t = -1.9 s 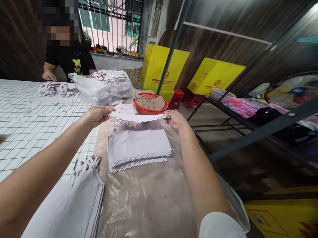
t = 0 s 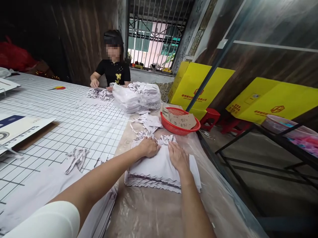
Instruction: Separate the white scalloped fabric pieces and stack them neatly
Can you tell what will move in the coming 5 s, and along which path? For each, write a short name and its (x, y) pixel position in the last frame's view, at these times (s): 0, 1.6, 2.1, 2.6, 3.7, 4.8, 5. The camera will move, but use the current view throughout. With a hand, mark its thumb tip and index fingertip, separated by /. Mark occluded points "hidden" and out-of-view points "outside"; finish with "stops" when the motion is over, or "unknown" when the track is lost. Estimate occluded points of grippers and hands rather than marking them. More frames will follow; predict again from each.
bunch of white scalloped fabric pieces: (50, 188) (50, 188) (50, 188) (50, 188) (53, 201) (46, 206) (110, 134)
left hand: (161, 146)/(156, 149) (120, 133)/(118, 133) (25, 195)/(29, 191) (15, 194)/(12, 196) (11, 189)/(5, 195) unknown

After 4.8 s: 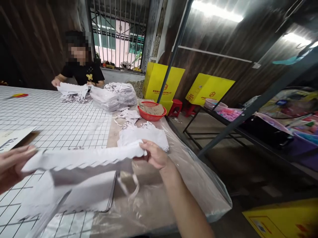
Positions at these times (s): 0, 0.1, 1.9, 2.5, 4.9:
bunch of white scalloped fabric pieces: (87, 160) (110, 120) (144, 139) (145, 141) (136, 136)
right hand: (138, 142)/(137, 143) (150, 115)/(148, 115) (163, 135)/(166, 131) unknown

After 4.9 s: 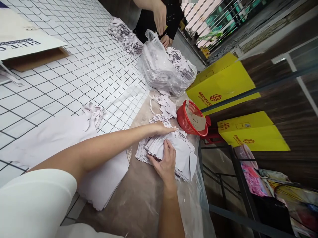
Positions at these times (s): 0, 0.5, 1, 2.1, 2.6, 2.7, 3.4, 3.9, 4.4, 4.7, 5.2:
bunch of white scalloped fabric pieces: (171, 147) (170, 144) (169, 141) (171, 143) (172, 143) (171, 142) (173, 144) (173, 143) (174, 144) (177, 142) (173, 148)
right hand: (149, 153)/(165, 139) (150, 147)/(162, 138) (148, 150)/(163, 138) (160, 149)/(166, 139) (158, 148)/(167, 138) (161, 150)/(166, 139) (163, 152)/(166, 139) (163, 152)/(166, 139) (160, 146)/(168, 138) (166, 144)/(174, 140) (161, 155)/(167, 145)

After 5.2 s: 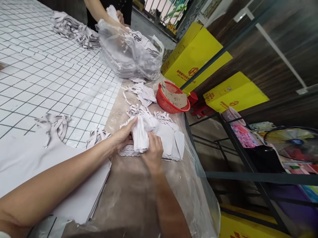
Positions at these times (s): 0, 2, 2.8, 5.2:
bunch of white scalloped fabric pieces: (151, 132) (156, 138) stops
bunch of white scalloped fabric pieces: (50, 165) (50, 165) (60, 159) (161, 106)
right hand: (143, 143)/(145, 131) (179, 136)/(177, 132) (87, 197)/(95, 196) (186, 110)/(187, 108)

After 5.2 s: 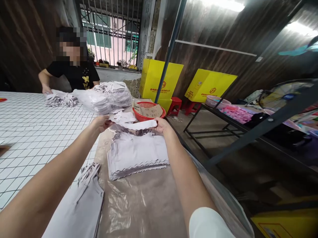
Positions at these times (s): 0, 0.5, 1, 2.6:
bunch of white scalloped fabric pieces: (134, 124) (140, 147) (140, 151) (142, 150)
left hand: (113, 114)/(111, 112) (120, 154)/(114, 159) (115, 164)/(108, 169) (125, 141)/(123, 133)
right hand: (152, 119)/(151, 117) (166, 142)/(167, 143) (168, 148)/(168, 148) unknown

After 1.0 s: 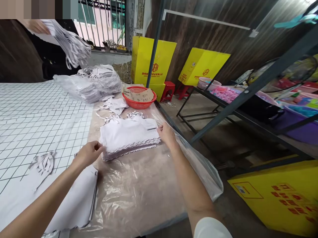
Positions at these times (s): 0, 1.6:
left hand: (106, 146)/(100, 151) (115, 125)/(113, 118)

